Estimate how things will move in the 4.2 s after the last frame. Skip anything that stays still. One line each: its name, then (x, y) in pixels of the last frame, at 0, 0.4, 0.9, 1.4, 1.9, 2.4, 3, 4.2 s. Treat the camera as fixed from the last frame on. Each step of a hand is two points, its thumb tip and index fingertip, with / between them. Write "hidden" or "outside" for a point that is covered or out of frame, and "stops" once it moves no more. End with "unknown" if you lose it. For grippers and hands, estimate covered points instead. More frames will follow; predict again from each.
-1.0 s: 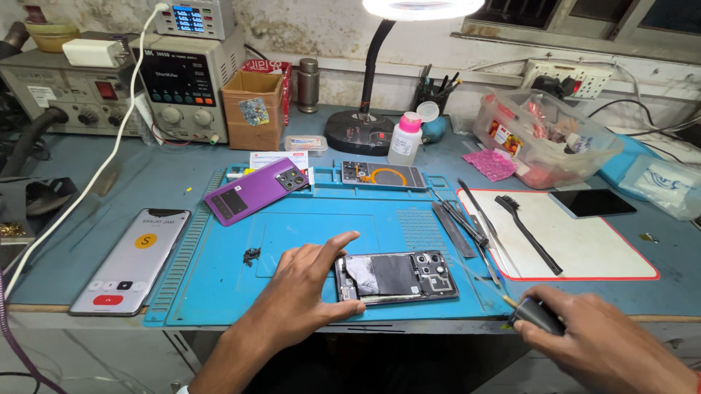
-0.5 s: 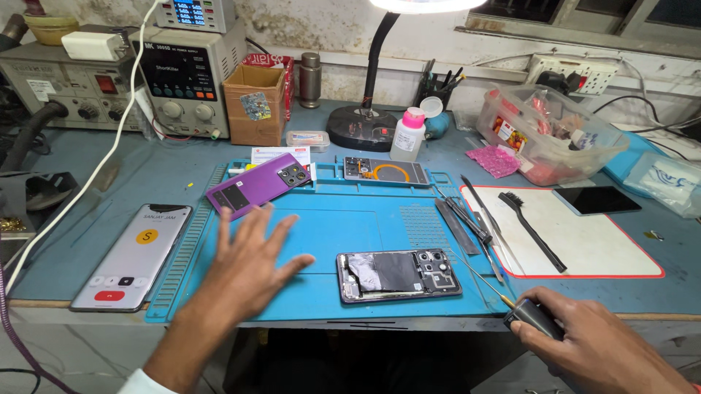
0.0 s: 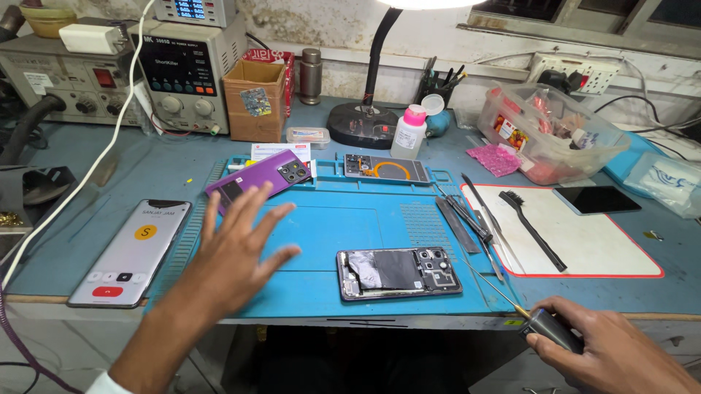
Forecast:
dark handheld rotary tool with thin metal rod: (551, 329) (548, 329) (547, 349) (524, 366) (505, 371) (499, 371) (479, 377) (451, 374)
left hand: (291, 251)/(284, 206) (278, 234)/(264, 180) (350, 304)/(346, 245) (355, 307)/(349, 243) (355, 305)/(347, 243) (358, 307)/(353, 242) stops
right hand: (534, 339)/(542, 328) (530, 337)/(539, 329) (528, 360)/(531, 329) (506, 380)/(508, 345) (491, 386)/(493, 346) (487, 386)/(487, 346) (466, 389)/(468, 349) (434, 389)/(437, 347)

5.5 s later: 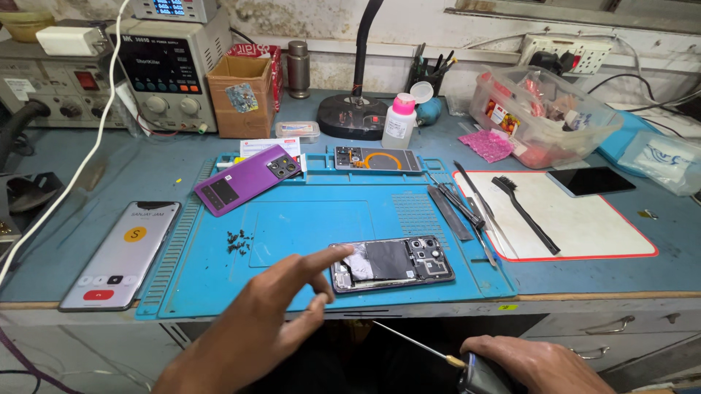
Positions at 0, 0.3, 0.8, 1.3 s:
dark handheld rotary tool with thin metal rod: (480, 378) (475, 372) (464, 384) (506, 341)
left hand: (323, 311)/(347, 254) (379, 336)/(393, 290) (364, 373)/(397, 340) (277, 270)/(301, 236)
right hand: (496, 384)/(470, 348) (492, 379)/(464, 341) (482, 390)/(460, 369) (496, 366)/(480, 316)

